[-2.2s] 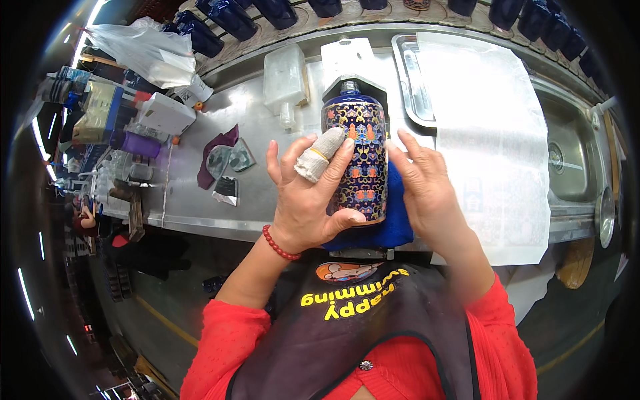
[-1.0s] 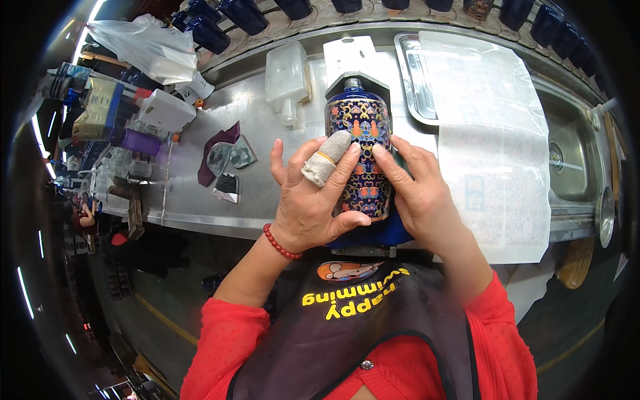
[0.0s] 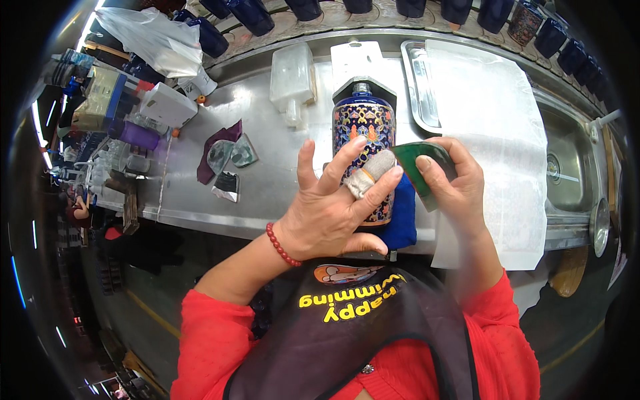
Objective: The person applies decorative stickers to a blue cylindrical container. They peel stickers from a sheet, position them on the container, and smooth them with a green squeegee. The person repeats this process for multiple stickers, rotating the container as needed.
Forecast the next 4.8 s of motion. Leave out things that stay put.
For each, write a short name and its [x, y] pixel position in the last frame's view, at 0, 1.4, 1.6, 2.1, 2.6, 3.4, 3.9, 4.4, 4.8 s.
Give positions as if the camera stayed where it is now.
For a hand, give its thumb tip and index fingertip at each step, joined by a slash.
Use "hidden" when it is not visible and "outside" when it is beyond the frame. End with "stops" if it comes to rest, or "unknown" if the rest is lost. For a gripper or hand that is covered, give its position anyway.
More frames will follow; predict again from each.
green squeegee: [424, 168] [419, 160] [402, 170] [396, 164] [403, 135] [371, 137] [366, 223] [373, 238] [408, 179]
left hand: [390, 248]/[391, 173] [378, 229]/[391, 180] [374, 236]/[386, 186] [369, 242]/[375, 192] [358, 233]/[331, 180] [366, 221]/[335, 165] [360, 210]/[332, 158] [356, 210]/[337, 160] [362, 213]/[331, 157]
right hand: [420, 160]/[422, 147] [412, 165]/[416, 152] [407, 178]/[404, 162] [399, 177]/[386, 157] [393, 146]/[390, 125] [380, 150]/[380, 139] [373, 231]/[362, 222] [384, 244]/[366, 232] [409, 194]/[402, 178]

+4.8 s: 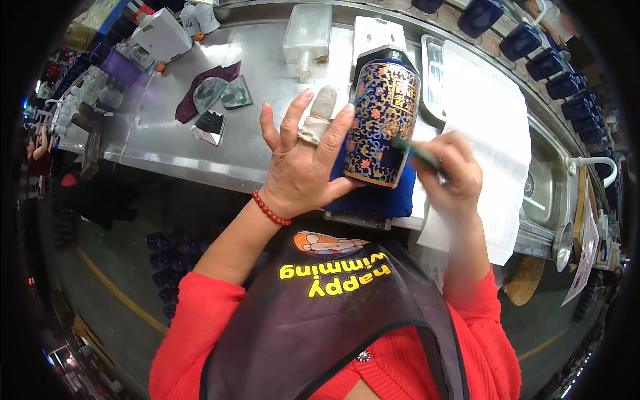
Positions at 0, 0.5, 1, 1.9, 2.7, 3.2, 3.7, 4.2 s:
green squeegee: [418, 153] [391, 193] [397, 145] [432, 120] [437, 94] [440, 118] [431, 121] [436, 121]
left hand: [361, 178]/[351, 111] [359, 177]/[341, 112] [354, 178]/[335, 118] [367, 184]/[345, 125] [361, 186]/[342, 128] [381, 191]/[379, 117] [389, 171]/[393, 117] [390, 169]/[392, 118]
right hand: [413, 168]/[415, 150] [395, 204]/[391, 185] [405, 161]/[404, 135] [423, 133]/[426, 115] [423, 93]/[427, 75] [439, 126]/[439, 101] [424, 136]/[408, 112] [423, 135]/[412, 113]

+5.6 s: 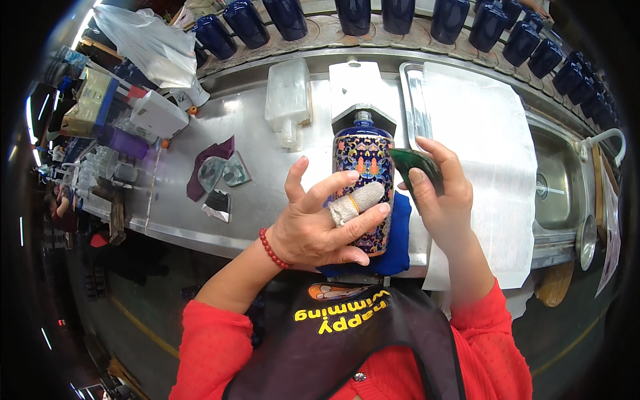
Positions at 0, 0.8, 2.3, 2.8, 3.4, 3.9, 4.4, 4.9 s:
blue bottle with ornate floral pattern: [362, 185] [364, 188] [332, 241] [200, 293] [230, 277] [235, 271] hidden hidden
green squeegee: [416, 168] [403, 206] hidden hidden hidden hidden hidden hidden
left hand: [372, 263]/[379, 207] [338, 204]/[337, 151] unknown
right hand: [412, 169]/[418, 139] [397, 225]/[385, 213] [362, 291]/[399, 226] [267, 229]/[223, 226] [365, 212]/[321, 204] [352, 226]/[301, 213] [444, 126]/[405, 109] outside

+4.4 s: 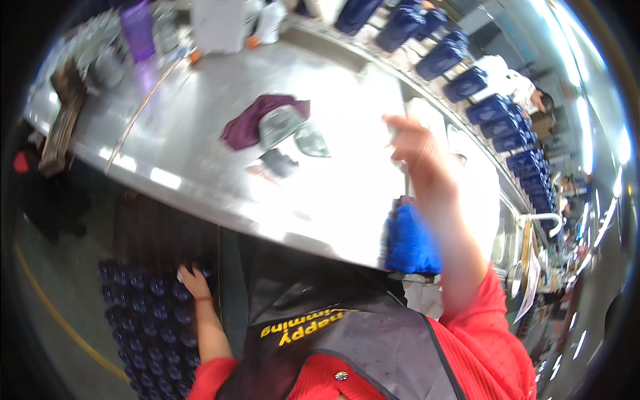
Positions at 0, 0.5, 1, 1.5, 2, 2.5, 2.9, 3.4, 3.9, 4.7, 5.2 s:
glossy blue bottle: hidden [437, 76] [501, 156] [429, 219] [427, 202] [432, 211] [453, 191] stops
white cover paper sheet: [478, 190] [478, 190] [478, 190] [478, 190] [478, 190] [478, 190] [478, 190] [487, 255] [482, 255] [478, 247] [492, 222]
left hand: [193, 265]/[185, 262] [204, 298]/[200, 291] [451, 236]/[443, 170] [451, 187]/[451, 195] [444, 163]/[450, 177] [425, 182]/[421, 172] [435, 296]/[448, 284] [455, 293]/[444, 290] [453, 287]/[444, 287] [441, 294]/[437, 293] [475, 240]/[478, 227]
right hand: [399, 155]/[382, 140] [453, 54]/[460, 58] [551, 140]/[540, 133] [477, 201]/[463, 189] [456, 238]/[461, 213] [436, 262]/[456, 238] [448, 301]/[459, 286] [464, 290]/[468, 288] [457, 294]/[462, 292] [462, 284]/[465, 280] [529, 223]/[536, 215]

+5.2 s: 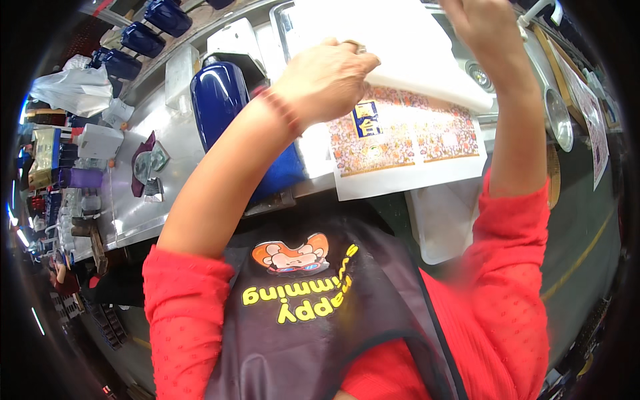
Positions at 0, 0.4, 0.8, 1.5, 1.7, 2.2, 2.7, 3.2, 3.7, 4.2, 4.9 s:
green squeegee: hidden hidden hidden [494, 110] [518, 213] [445, 207] hidden hidden hidden hidden outside
glossy blue bottle: [219, 100] [219, 100] [219, 100] [219, 100] [219, 100] [219, 100] [219, 100] [219, 100] [230, 92] [233, 94] [163, 82]
white cover paper sheet: [395, 45] [394, 23] [380, 6] [555, 69] [566, 185] [433, 189] stops
ornate sticker with blue and gold label: hidden hidden hidden [327, 9] [327, 9] [327, 9] [327, 9] [330, 12] outside outside [214, 91]
left hand: [364, 91]/[360, 69] [351, 22]/[347, 18] [363, 37]/[357, 30] [480, 68]/[489, 67] [508, 176]/[529, 173] [428, 139]/[462, 123] [284, 108]/[290, 81] [181, 170]/[181, 156] [262, 160]/[217, 116] [261, 147]/[214, 106] [226, 97]/[225, 78]
right hand: outside [508, 88]/[506, 70] [485, 98]/[484, 84] [531, 101]/[504, 60] [544, 200]/[548, 184] [463, 190]/[456, 189] [403, 9]/outside outside outside outside [234, 47]/[248, 21]

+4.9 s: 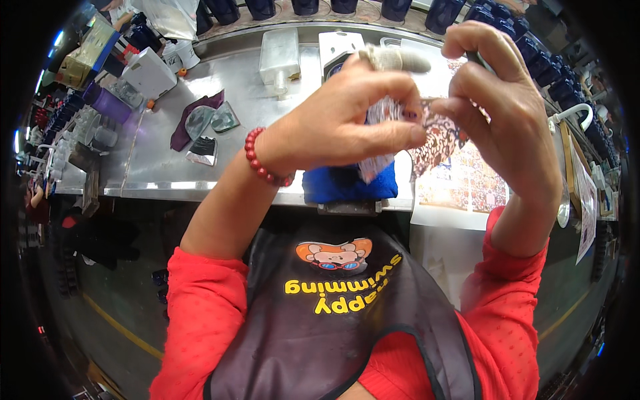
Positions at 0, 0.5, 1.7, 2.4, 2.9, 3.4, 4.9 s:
green squeegee: [478, 62] hidden hidden hidden hidden hidden [399, 128]
glossy blue bottle: [340, 70] [340, 70] [359, 70] [365, 85] [368, 81] [366, 73] [359, 91]
ornate sticker with blue and gold label: [418, 135] [359, 125] [362, 116] [361, 112] stops
left hand: [421, 147]/[408, 119] [331, 85]/[333, 97] [357, 123]/[342, 82] [360, 139]/[343, 75] [355, 138]/[337, 75] [351, 135]/[331, 77] [344, 166]/[340, 80]
right hand: [441, 103]/[473, 99] [380, 86]/[393, 88] [372, 124]/[383, 86] [372, 151]/[383, 87] [374, 152]/[385, 88] [374, 144]/[384, 84] [381, 172]/[382, 89]

